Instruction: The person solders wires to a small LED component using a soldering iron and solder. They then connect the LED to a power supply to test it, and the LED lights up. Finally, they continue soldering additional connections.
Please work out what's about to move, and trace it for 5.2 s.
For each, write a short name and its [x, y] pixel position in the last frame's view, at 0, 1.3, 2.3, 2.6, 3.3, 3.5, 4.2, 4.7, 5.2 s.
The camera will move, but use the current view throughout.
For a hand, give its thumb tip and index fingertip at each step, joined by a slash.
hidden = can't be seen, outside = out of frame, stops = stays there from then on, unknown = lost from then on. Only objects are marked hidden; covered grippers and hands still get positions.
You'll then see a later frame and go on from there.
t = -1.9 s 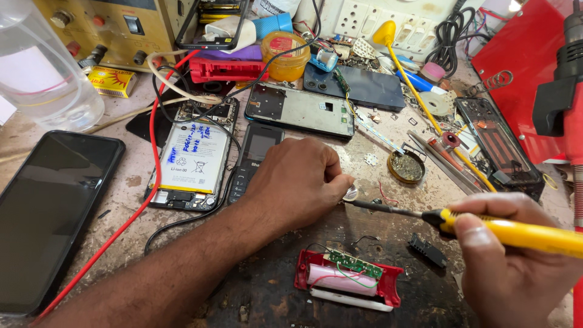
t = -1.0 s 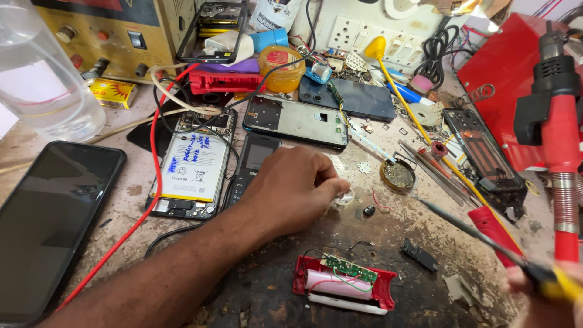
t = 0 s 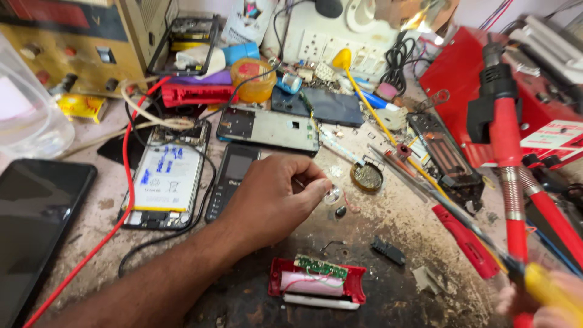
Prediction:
yellow soldering iron: [536, 280] [477, 93] [442, 94] stops
small LED with silver reflector cone: [332, 194] [338, 187] [342, 182] [351, 189] [350, 190] [347, 188] [353, 176] [357, 186] [355, 187]
left hand: [327, 185]/[320, 189] [332, 177]/[331, 176] [329, 169]/[333, 170] [332, 165]/[338, 170] [329, 162]/[335, 189] [328, 158]/[337, 190] [335, 172]/[344, 157] [341, 189]/[347, 147] [341, 191]/[345, 144]
right hand: [547, 239]/[524, 249] [464, 99]/[470, 104] [356, 207]/[349, 172] [356, 217]/[358, 190] [365, 210]/[368, 200] [362, 208]/[366, 197] [365, 204]/[372, 186] [377, 209]/[382, 177] [369, 209]/[374, 180]

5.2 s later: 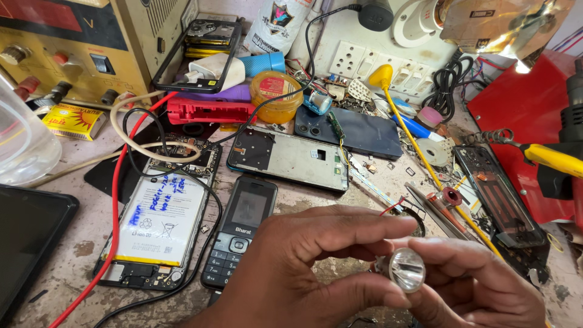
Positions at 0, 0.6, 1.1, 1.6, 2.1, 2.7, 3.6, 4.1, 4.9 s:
small LED with silver reflector cone: [404, 270] [409, 254] [404, 263] [396, 281] [406, 272] [410, 275] [411, 291] stops
left hand: [396, 300]/[407, 225] [379, 258]/[384, 244] [371, 266]/[375, 259] [371, 271]/[374, 270] [370, 268]/[373, 263] [371, 273]/[377, 266] [379, 280]/[380, 274] [382, 286]/[381, 274] [380, 280]/[382, 273]
right hand: [414, 287]/[424, 248] [413, 278]/[431, 240] [405, 286]/[429, 255] [403, 316]/[427, 270] [413, 300]/[436, 267] [412, 290]/[447, 262] [430, 307]/[419, 271] [422, 315]/[422, 282] [409, 306]/[415, 270]

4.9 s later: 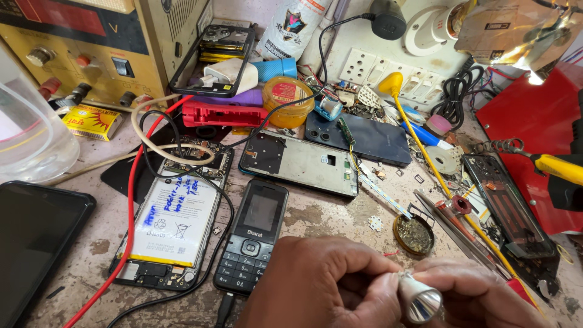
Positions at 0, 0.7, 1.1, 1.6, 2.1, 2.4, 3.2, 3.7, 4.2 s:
small LED with silver reflector cone: [418, 297] [413, 274] [416, 270] [432, 275] [419, 288] [425, 283] [424, 280] [415, 288] [424, 283]
left hand: [390, 283]/[392, 276] [390, 263]/[385, 255] [393, 264]/[393, 253] [401, 267]/[403, 262] [397, 281]/[388, 277] [390, 275]/[392, 276] [384, 274]/[389, 277] [388, 280]/[383, 281] [387, 279]/[392, 278]
right hand: [417, 311]/[423, 275] [403, 300]/[431, 261] [405, 296]/[437, 247] [424, 301]/[453, 255] [413, 298]/[440, 259] [425, 292]/[445, 256] [424, 288]/[444, 250] [410, 299]/[432, 261] [424, 290]/[446, 254]

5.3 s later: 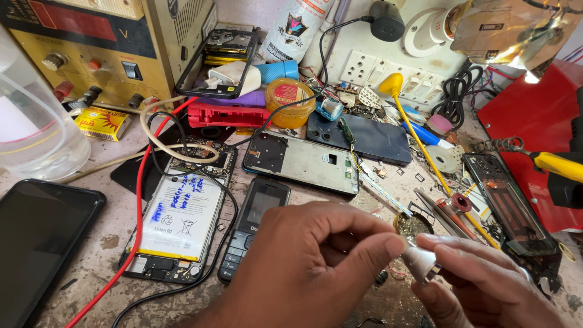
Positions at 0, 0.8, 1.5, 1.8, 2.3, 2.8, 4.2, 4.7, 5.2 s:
small LED with silver reflector cone: [420, 261] [358, 259] [360, 256] [358, 249] [360, 258] [369, 261] [377, 258] [377, 265] [374, 263]
left hand: [391, 243]/[390, 244] [325, 228]/[347, 205] [342, 249]/[336, 245] [337, 247]/[337, 239] [335, 253]/[336, 240] [369, 262]/[360, 252] [397, 250]/[370, 243] [386, 249]/[368, 242] [350, 235]/[334, 229]
right hand: [430, 280]/[431, 249] [377, 276]/[358, 242] [362, 263]/[366, 226] [374, 253]/[365, 222] [371, 258]/[376, 223] [381, 262]/[389, 241] [400, 242]/[406, 247] [408, 224]/[406, 205] [343, 88]/[364, 96]

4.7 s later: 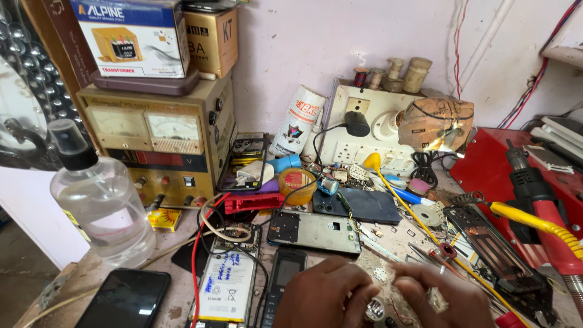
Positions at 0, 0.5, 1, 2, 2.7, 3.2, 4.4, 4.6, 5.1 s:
left hand: [376, 294]/[363, 290] [353, 291]/[341, 287] [353, 319]/[341, 296] [351, 303]/[350, 295] [357, 306]/[352, 294] [357, 306]/[347, 295] [356, 281]/[346, 282] [359, 283]/[352, 279] outside
right hand: [395, 277]/[393, 262] [335, 177]/[352, 180] [334, 183]/[353, 179] [337, 156]/[353, 157] [334, 163]/[353, 158] [337, 168]/[351, 170] [334, 161]/[354, 160] [338, 161]/[361, 157] [267, 180]/[280, 167]

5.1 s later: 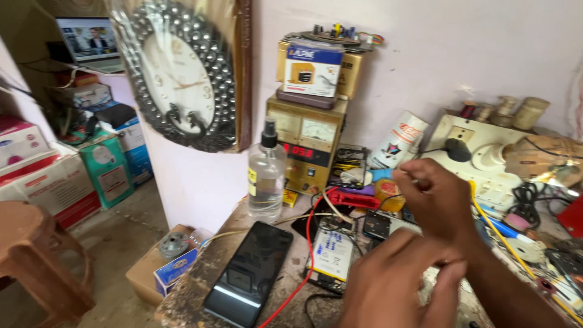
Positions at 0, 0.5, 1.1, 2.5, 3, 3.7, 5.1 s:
clear spray bottle: [267, 178] [268, 179] [296, 135] [271, 182] [271, 182] [248, 184] [249, 185]
yellow and red test leads: hidden hidden [77, 319] [337, 271] [348, 240] [345, 262] [309, 237]
left hand: [441, 269]/[439, 260] [243, 196]/[242, 183] [277, 262]/[267, 230] [339, 301]/[341, 278] [298, 204]/[238, 171] [265, 209]/[234, 187] [320, 294]/[305, 267]
right hand: [395, 175]/[401, 168] [246, 189]/[282, 159] [273, 146]/[298, 114] [314, 229]/[317, 244] [345, 205]/[339, 211] [323, 217]/[323, 202] [293, 196]/[300, 186]

